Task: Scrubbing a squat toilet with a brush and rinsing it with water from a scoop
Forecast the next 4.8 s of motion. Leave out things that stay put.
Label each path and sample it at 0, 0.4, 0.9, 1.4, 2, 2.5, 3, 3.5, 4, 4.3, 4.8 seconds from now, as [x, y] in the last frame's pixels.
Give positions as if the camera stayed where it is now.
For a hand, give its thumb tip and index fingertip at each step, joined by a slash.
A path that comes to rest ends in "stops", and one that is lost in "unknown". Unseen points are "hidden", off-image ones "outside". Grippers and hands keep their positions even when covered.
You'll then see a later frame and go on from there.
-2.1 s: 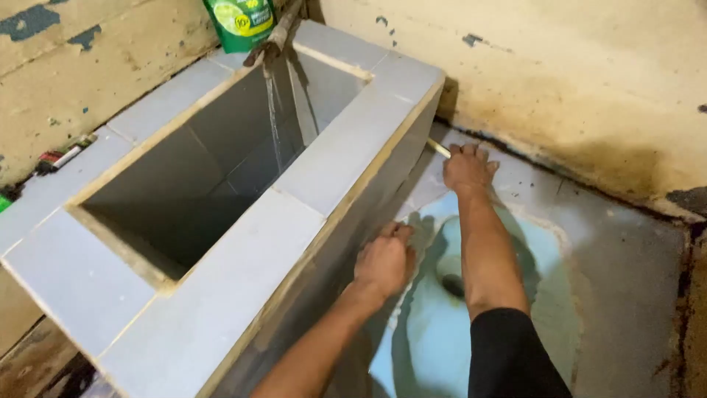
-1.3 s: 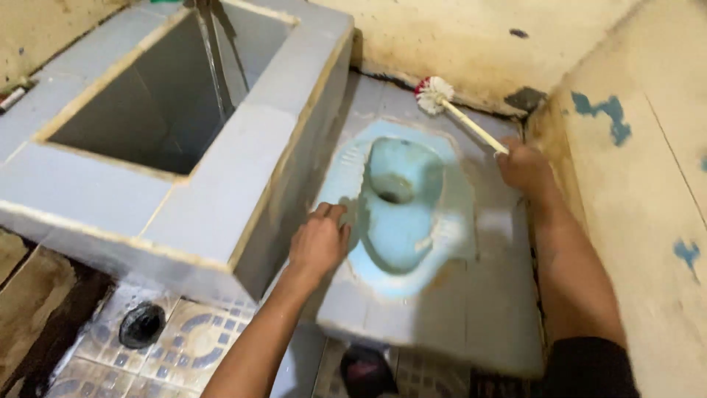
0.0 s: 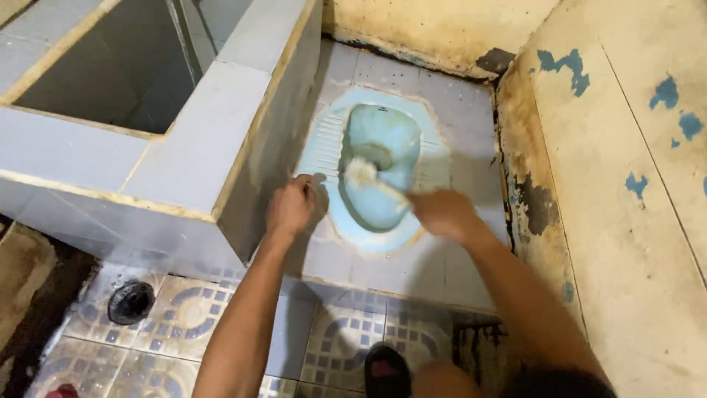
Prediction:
toilet brush with cream handle: [390, 192] [389, 195] [380, 198] [381, 160] [399, 158] [395, 156] [411, 164] [401, 201] [416, 173] [413, 173] [420, 184]
left hand: [310, 193]/[312, 182] [307, 195]/[310, 184] [304, 198]/[305, 186] [304, 193]/[305, 181] [311, 195]/[311, 184] [305, 200]/[306, 189] [309, 202]/[310, 191] [308, 193]/[307, 184] [308, 201]/[313, 192] [320, 208]/[325, 200] [325, 210]/[324, 202]
right hand: [411, 214]/[411, 213] [412, 224]/[406, 205] [403, 239]/[401, 224] [393, 183]/[391, 178] [412, 132]/[410, 127] [402, 152]/[403, 164] [436, 146]/[430, 170] [411, 182]/[417, 198] [429, 149]/[431, 170] [423, 163]/[421, 186] [448, 152]/[440, 177]

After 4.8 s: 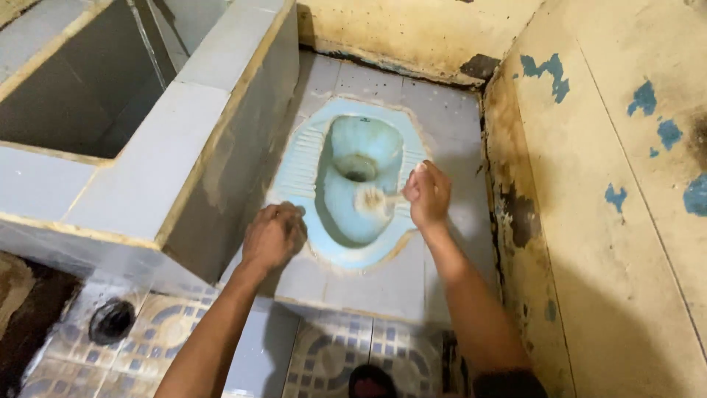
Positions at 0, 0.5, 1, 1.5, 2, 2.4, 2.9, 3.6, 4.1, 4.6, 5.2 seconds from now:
toilet brush with cream handle: [393, 199] [381, 178] [375, 175] [368, 172] [371, 177] [391, 184] [407, 197] [408, 198] [400, 200] [412, 207] [370, 212]
left hand: [299, 227]/[299, 219] [293, 225]/[291, 211] [289, 223]/[290, 209] [294, 220]/[290, 209] [294, 220]/[294, 209] [285, 228]/[285, 215] [292, 227]/[293, 216] [290, 228]/[289, 218] [289, 229]/[289, 218] [288, 228]/[285, 216] [290, 220]/[294, 211]
right hand: [421, 165]/[414, 191] [410, 155]/[401, 174] [395, 162]/[389, 176] [382, 162]/[378, 177] [384, 166]/[380, 184] [403, 170]/[402, 192] [472, 141]/[462, 163] [461, 137]/[464, 156] [449, 136]/[455, 148] [471, 148]/[474, 165] [431, 214]/[418, 232]

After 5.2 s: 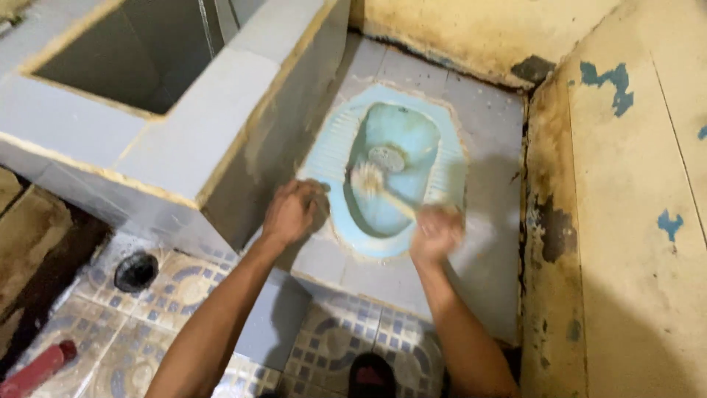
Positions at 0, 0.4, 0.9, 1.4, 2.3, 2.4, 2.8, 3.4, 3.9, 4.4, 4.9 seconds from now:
toilet brush with cream handle: [398, 203] [394, 191] [388, 210] [377, 180] [377, 168] [376, 175] [381, 176] [384, 193] [416, 248] [411, 231] [411, 220]
left hand: [318, 199]/[322, 191] [314, 196]/[319, 190] [306, 205]/[314, 188] [298, 222]/[300, 206] [313, 203]/[317, 194] [320, 199]/[323, 191] [317, 194]/[321, 189] [319, 193]/[322, 186] [320, 194]/[323, 192] [312, 187]/[318, 185] [318, 189]/[321, 187]
right hand: [461, 214]/[445, 230] [450, 192]/[438, 210] [450, 230]/[436, 251] [413, 199]/[401, 196] [384, 194]/[385, 181] [378, 212]/[381, 200] [386, 204]/[390, 191] [401, 227]/[401, 213] [470, 290]/[452, 256] [425, 266]/[423, 244] [458, 225]/[473, 238]

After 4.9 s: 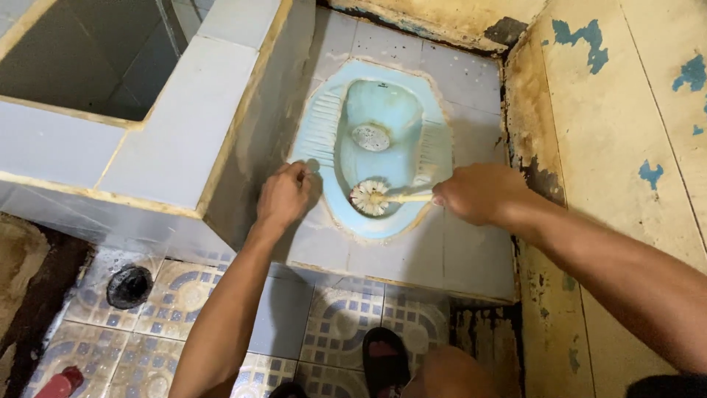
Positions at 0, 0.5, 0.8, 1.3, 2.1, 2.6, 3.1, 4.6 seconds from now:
toilet brush with cream handle: [405, 198] [406, 204] [387, 179] [402, 202] [425, 170] [406, 119] [429, 118] [423, 114]
left hand: [306, 178]/[307, 175] [303, 179]/[306, 176] [310, 178]/[312, 175] [301, 186]/[304, 180] [317, 183]/[319, 180] [303, 178]/[301, 173] [316, 182]/[315, 178] [425, 274]/[401, 295]
right hand: [452, 198]/[466, 208] [442, 201]/[454, 208] [411, 199]/[416, 201] [438, 214]/[440, 220] [473, 174]/[472, 184] [434, 119]/[446, 139] [451, 129]/[453, 139] [453, 133]/[452, 125]

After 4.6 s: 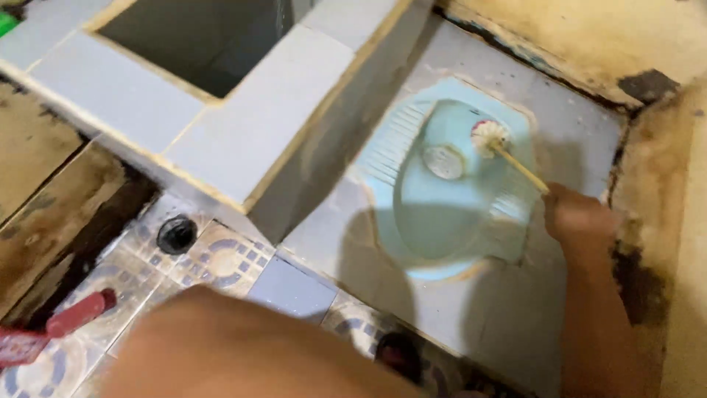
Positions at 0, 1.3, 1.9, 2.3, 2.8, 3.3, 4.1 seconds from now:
toilet brush with cream handle: [518, 166] [498, 127] [482, 141] [501, 118] [460, 163] [458, 165] [474, 179]
left hand: [462, 367]/[425, 376] [362, 280]/[369, 259] [369, 255]/[365, 248] [367, 256]/[368, 248] [370, 252]/[371, 243] [365, 249]/[366, 239] [364, 248]/[363, 239]
right hand: [548, 199]/[549, 188] [542, 143]/[536, 152] [525, 127]/[525, 136] [529, 119]/[550, 142] [497, 166]/[486, 173] [485, 180]/[478, 181] [494, 196]/[484, 192]

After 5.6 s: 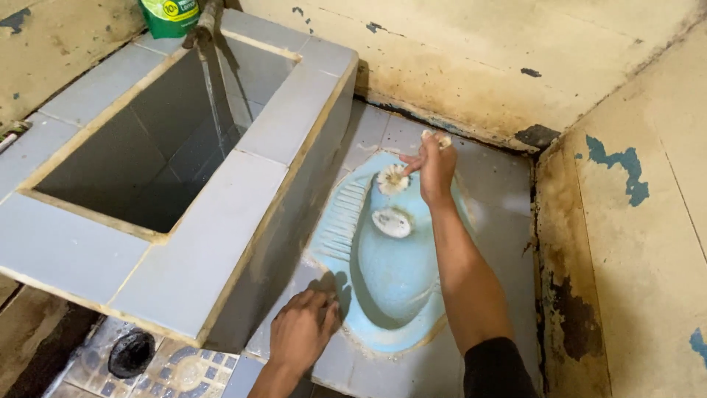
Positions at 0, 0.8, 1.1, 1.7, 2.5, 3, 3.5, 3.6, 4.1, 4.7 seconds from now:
toilet brush with cream handle: [407, 168] [437, 176] [430, 221] [424, 218] [420, 202] [427, 175] [419, 179] [430, 187] [449, 188] [443, 192]
left hand: [333, 308]/[328, 304] [327, 309]/[319, 307] [332, 312]/[330, 304] [340, 313]/[335, 307] [342, 315]/[338, 306] [349, 316]/[342, 306] [350, 322]/[344, 310] [352, 322]/[347, 309] [351, 321]/[346, 304] [347, 318]/[342, 306]
right hand: [423, 137]/[424, 160] [471, 172]/[462, 194] [490, 215]/[449, 213] [457, 233]/[454, 232] [450, 224]/[445, 220] [441, 169]/[455, 162] [459, 169]/[449, 167] [471, 177]/[460, 178] [486, 183]/[476, 182] [485, 187]/[485, 193]

